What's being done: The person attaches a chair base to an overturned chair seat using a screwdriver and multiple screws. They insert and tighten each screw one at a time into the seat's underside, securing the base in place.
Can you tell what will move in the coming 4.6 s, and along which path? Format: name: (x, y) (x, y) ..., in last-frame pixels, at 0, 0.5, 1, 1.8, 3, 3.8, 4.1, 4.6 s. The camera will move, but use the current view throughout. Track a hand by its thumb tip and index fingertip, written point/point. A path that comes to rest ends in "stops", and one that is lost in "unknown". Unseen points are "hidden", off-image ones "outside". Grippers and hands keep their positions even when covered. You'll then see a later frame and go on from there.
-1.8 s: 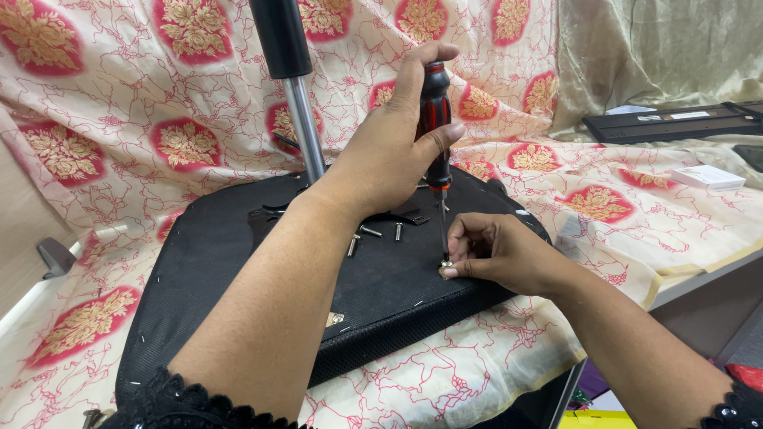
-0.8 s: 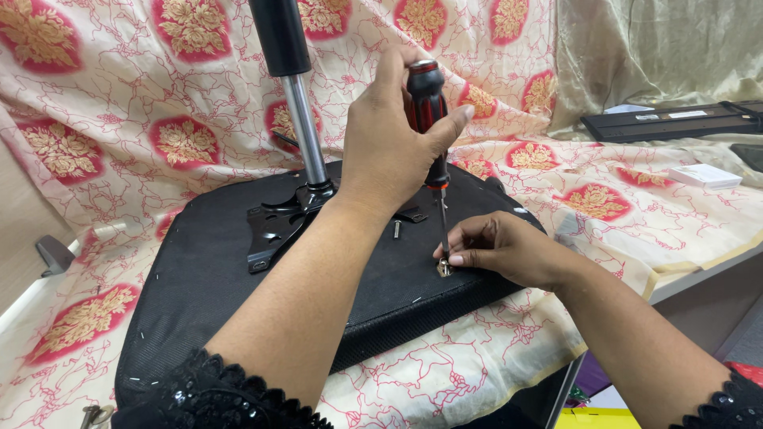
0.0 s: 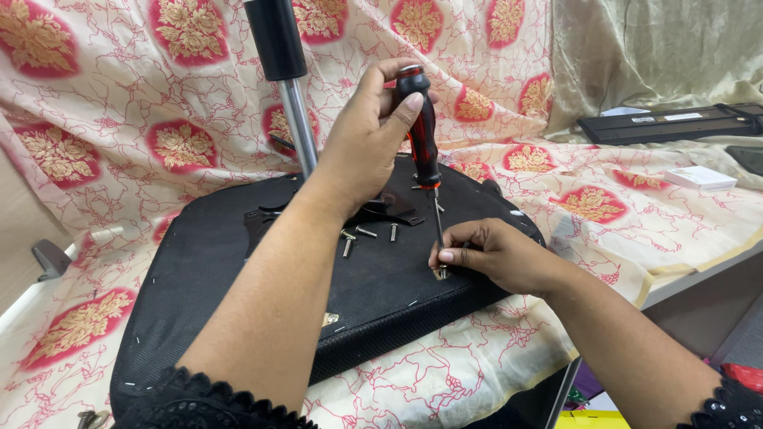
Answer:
left hand: (421, 95)/(417, 64) (458, 109)/(415, 93) (432, 91)/(435, 51) (439, 94)/(419, 94) (434, 87)/(451, 83) (459, 108)/(417, 93) (444, 85)/(437, 78) (466, 91)/(437, 93)
right hand: (439, 255)/(436, 270) (436, 258)/(438, 261) (440, 257)/(438, 267) (440, 257)/(432, 271) (436, 258)/(435, 277) (425, 158)/(421, 141) (439, 151)/(417, 141) (423, 159)/(405, 131)

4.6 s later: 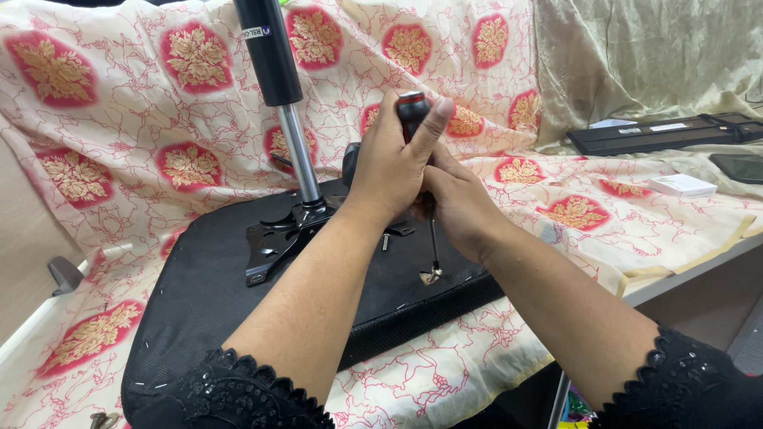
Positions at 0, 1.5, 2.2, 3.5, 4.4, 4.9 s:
red and black screwdriver: (422, 173) (493, 185) (564, 163) (646, 103) (546, 134) (523, 140)
silver screw: (436, 275) hidden hidden (367, 254) stops
silver screw: (386, 242) hidden hidden (515, 225) (519, 232) (516, 234)
left hand: (450, 108)/(426, 110) (392, 252)/(406, 235) (394, 243)/(401, 239) (524, 235)/(518, 224) (525, 239)/(518, 232) (524, 240)/(519, 233)
right hand: (414, 170)/(398, 144) (497, 164)/(492, 168) (574, 144)/(575, 144) (662, 79)/(674, 73) (542, 132)/(540, 100) (521, 86)/(525, 64)

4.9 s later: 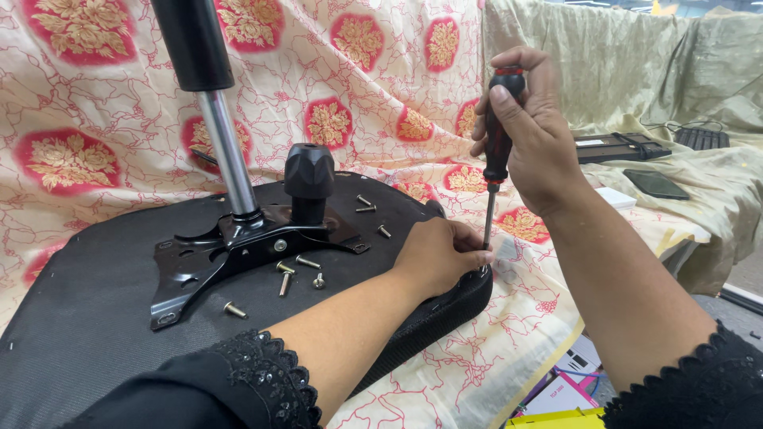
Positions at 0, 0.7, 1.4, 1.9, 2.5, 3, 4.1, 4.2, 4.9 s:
red and black screwdriver: (498, 149) (507, 147) (495, 150) (477, 148) (480, 148) (478, 152) (500, 153) (503, 151) (509, 145)
right hand: (500, 89)/(503, 64) (509, 72)/(522, 81) (512, 61)/(498, 62) (494, 65)/(457, 75) (482, 71)/(473, 78) (480, 71)/(477, 81) (495, 91)/(527, 85) (499, 92)/(533, 84) (520, 82)/(519, 58)

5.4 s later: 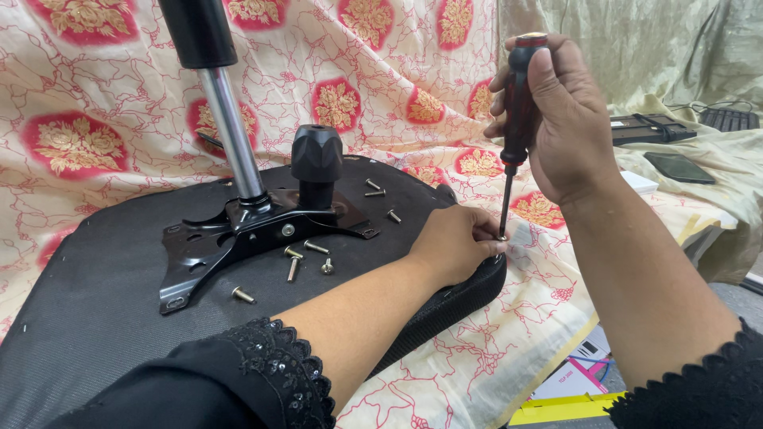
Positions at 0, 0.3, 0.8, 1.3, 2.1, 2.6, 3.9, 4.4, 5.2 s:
right hand: (545, 52)/(520, 48) (568, 47)/(551, 56) (566, 49)/(522, 62) (532, 58)/(530, 68) (551, 58)/(499, 76) (511, 77)/(542, 79) (536, 69)/(512, 90) (535, 81)/(499, 98) (571, 96)/(538, 77)

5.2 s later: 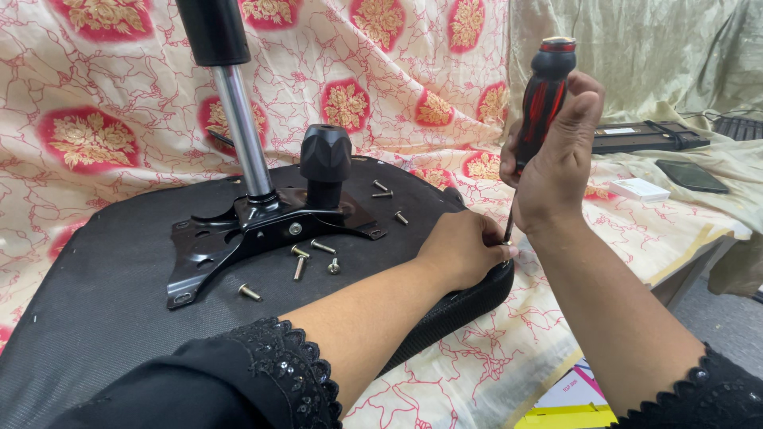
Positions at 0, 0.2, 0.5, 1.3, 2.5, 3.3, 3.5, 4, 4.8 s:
left hand: (516, 253)/(498, 248) (515, 251)/(498, 246) (516, 253)/(498, 246) (521, 261)/(498, 251) (518, 252)/(500, 249) (520, 237)/(506, 231) (521, 238)/(503, 238) (523, 239)/(508, 238) (524, 244)/(508, 242)
right hand: (590, 103)/(556, 82) (547, 100)/(559, 89) (574, 100)/(529, 100) (558, 91)/(515, 100) (546, 100)/(502, 113) (537, 92)/(534, 89) (529, 82)/(577, 42) (529, 73)/(545, 35) (548, 38)/(538, 67)

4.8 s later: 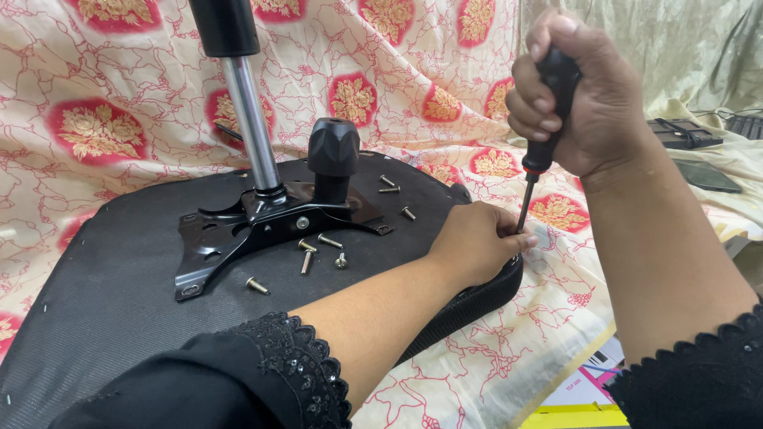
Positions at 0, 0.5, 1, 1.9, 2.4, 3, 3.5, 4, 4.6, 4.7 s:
red and black screwdriver: (546, 129) (552, 123) (531, 131) (600, 129) (584, 186) (548, 215) (543, 224) stops
left hand: (534, 241)/(518, 238) (536, 241)/(523, 236) (533, 245)/(526, 237) (520, 245)/(513, 235) (518, 249)/(520, 240) (541, 255)/(510, 240) (520, 250)/(522, 235) (525, 249)/(512, 231) (534, 259)/(507, 241) (533, 261)/(511, 238)
right hand: (567, 28)/(554, 58) (583, 16)/(554, 40) (543, 36)/(538, 53) (696, 33)/(648, 76) (626, 128)/(617, 145) (560, 194)/(562, 197) (541, 210)/(541, 211) stops

